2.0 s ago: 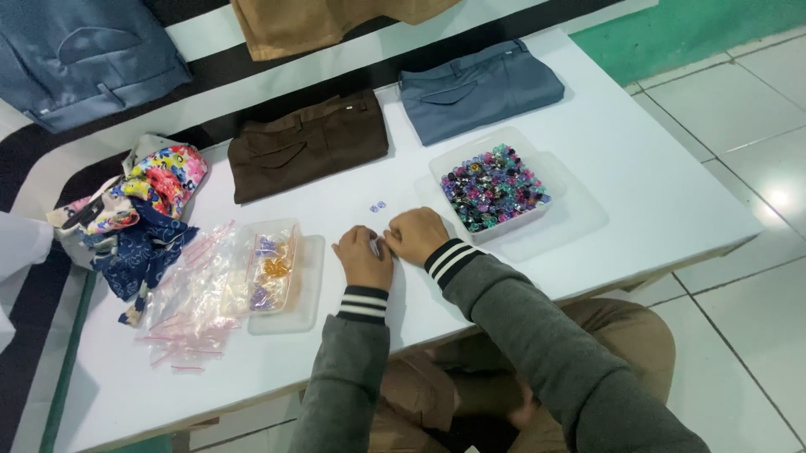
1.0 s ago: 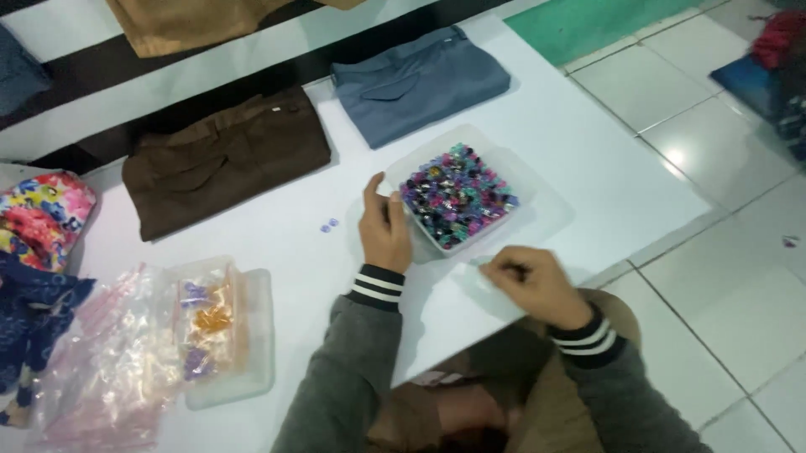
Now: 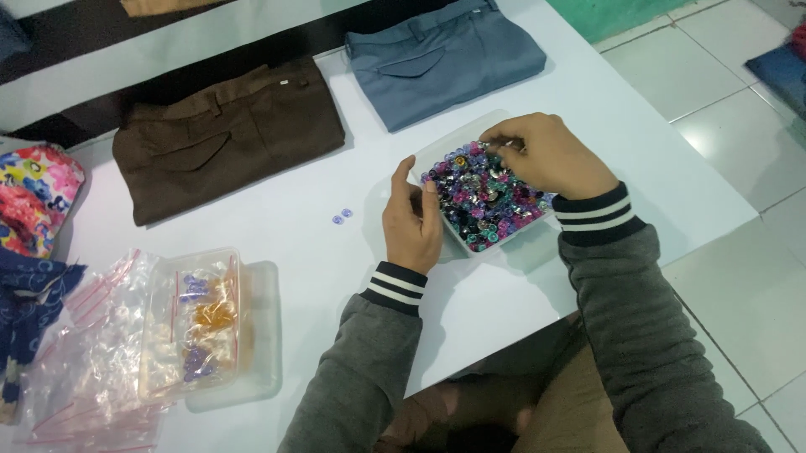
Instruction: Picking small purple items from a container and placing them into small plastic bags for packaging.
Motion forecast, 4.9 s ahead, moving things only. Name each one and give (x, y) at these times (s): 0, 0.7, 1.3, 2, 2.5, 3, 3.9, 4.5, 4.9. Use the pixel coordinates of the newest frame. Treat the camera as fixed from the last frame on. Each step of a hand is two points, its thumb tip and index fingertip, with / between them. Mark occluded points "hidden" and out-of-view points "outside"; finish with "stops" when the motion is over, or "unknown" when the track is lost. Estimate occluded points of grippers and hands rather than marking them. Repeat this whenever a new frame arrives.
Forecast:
left hand: (427, 184)/(413, 156) (429, 181)/(416, 157) (478, 150)/(471, 148) (464, 171)/(461, 158) (446, 177)/(445, 157) (443, 174)/(445, 166) (451, 161)/(452, 143) (445, 169)/(452, 154) (444, 168)/(451, 154)
right hand: (506, 150)/(489, 138) (484, 166)/(481, 160) (491, 158)/(467, 101) (490, 163)/(477, 158) (489, 151)/(471, 153) (484, 161)/(468, 165) (492, 155)/(482, 159) (480, 169)/(470, 158) (469, 174)/(461, 174)

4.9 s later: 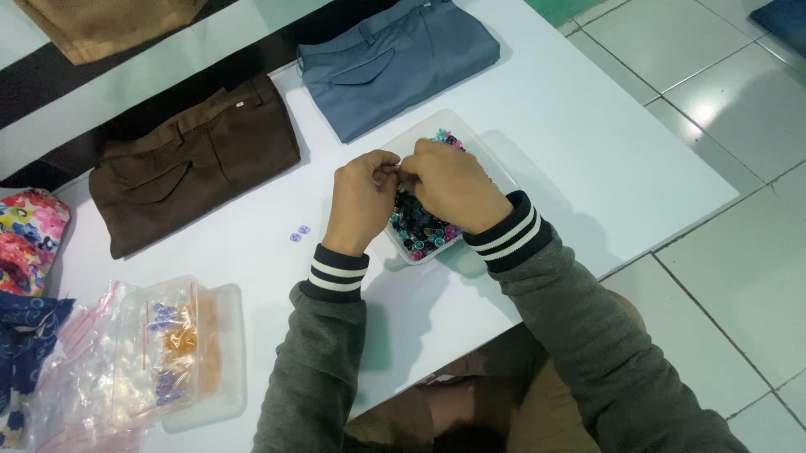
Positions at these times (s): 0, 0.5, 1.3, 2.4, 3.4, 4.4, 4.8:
small purple button: (397, 167) (376, 175) (301, 243) (297, 249) (295, 237) stops
small purple button: hidden (406, 151) (309, 238) (309, 242) (307, 234) stops
left hand: (390, 176)/(398, 162) (385, 175)/(373, 168) (306, 247)/(302, 238) (303, 255)/(292, 247) (338, 291)/(326, 273) (371, 186)/(378, 162) (367, 187)/(376, 163)
right hand: (418, 179)/(411, 180) (407, 157)/(398, 145) (314, 243)/(306, 234) (314, 247)/(312, 224) (347, 271)/(340, 255) (462, 278)/(455, 277) (423, 208)/(416, 195)

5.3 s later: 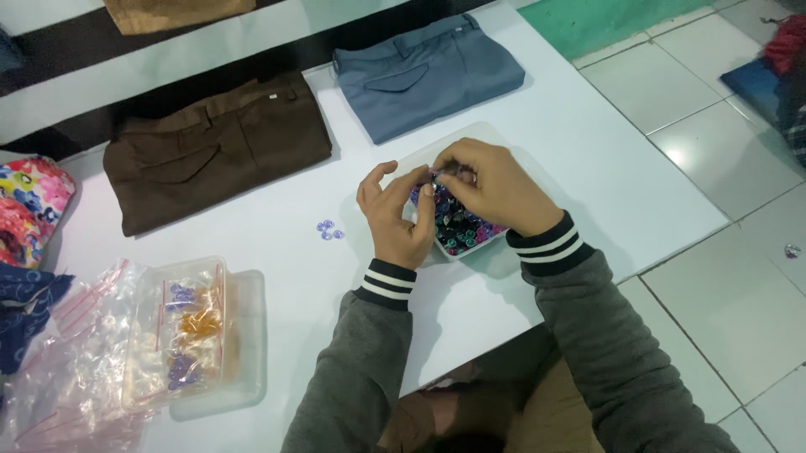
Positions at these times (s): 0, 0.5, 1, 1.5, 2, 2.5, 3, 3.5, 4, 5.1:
small purple button: (427, 184) (430, 177) (427, 178) (408, 184) (325, 235) (322, 237) (329, 235) stops
small purple button: hidden hidden hidden (445, 169) (334, 232) (344, 234) (337, 231) (337, 231) (339, 230) (332, 227)
left hand: (426, 184)/(432, 166) (431, 181)/(428, 171) (428, 183)/(426, 172) (410, 190)/(407, 181) (326, 245)/(321, 238) (323, 249)/(317, 233) (327, 246)/(324, 239) (324, 246)/(324, 241) (327, 248)/(325, 241) (453, 195)/(448, 186)
right hand: (445, 176)/(437, 168) (447, 194)/(440, 180) (447, 191)/(437, 186) (448, 178)/(451, 172) (339, 253)/(334, 244) (348, 246)/(343, 225) (345, 240)/(341, 229) (346, 239)/(342, 229) (354, 245)/(349, 235) (377, 273)/(385, 272)

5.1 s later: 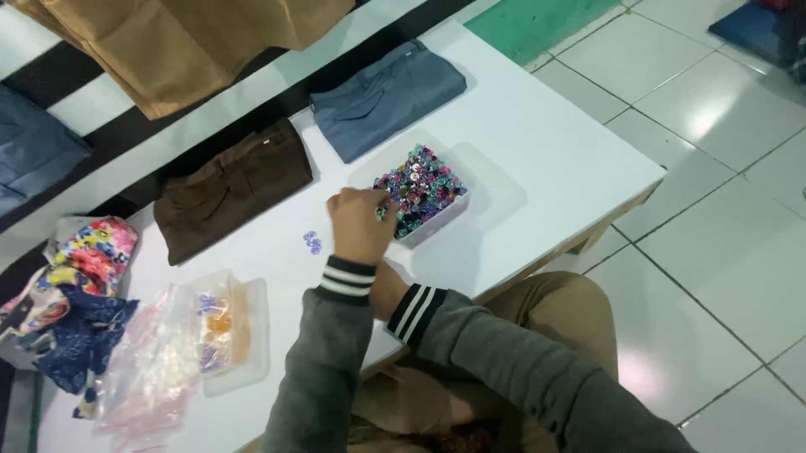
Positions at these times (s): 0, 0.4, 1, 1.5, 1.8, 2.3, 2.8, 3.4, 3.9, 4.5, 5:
small purple button: hidden hidden hidden hidden hidden (343, 190) (352, 191) (343, 194) (345, 193) (334, 191) (318, 226)
small purple button: hidden hidden hidden hidden hidden hidden hidden hidden hidden (381, 170) (353, 160)
left hand: (395, 205)/(389, 198) (396, 204)/(402, 200) (337, 193)/(342, 182) (343, 195)/(355, 185) (339, 195)/(353, 189) (340, 188)/(352, 186) (355, 191)/(354, 189) (345, 200)/(345, 198) (345, 193)/(350, 192) (334, 194)/(337, 190) (323, 241)/(315, 238)
right hand: (346, 282)/(355, 280) (344, 288)/(348, 281) (323, 288)/(336, 288) (355, 222)/(347, 213) (390, 197)/(387, 195) (348, 192)/(340, 184) (380, 187)/(380, 172) (368, 187)/(373, 177) (378, 188)/(376, 171) (381, 180)/(380, 168) (357, 164)/(352, 162)

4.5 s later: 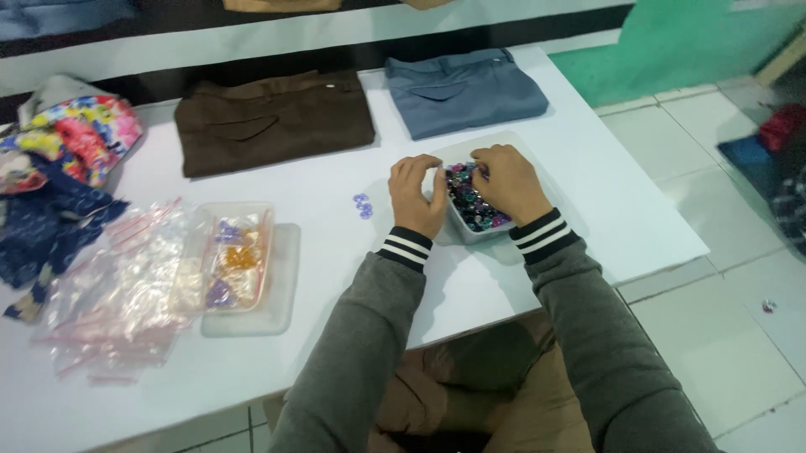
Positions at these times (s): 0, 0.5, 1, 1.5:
small purple button: (441, 165) (395, 194) (359, 217) (361, 224)
small purple button: (477, 162) (478, 141) (369, 218) (371, 223)
left hand: (441, 168)/(443, 165) (386, 210)/(380, 205) (363, 225)/(355, 221) (356, 233)/(356, 226)
right hand: (475, 171)/(474, 159) (480, 147)/(475, 143) (380, 225)/(376, 222) (380, 226)/(378, 224)

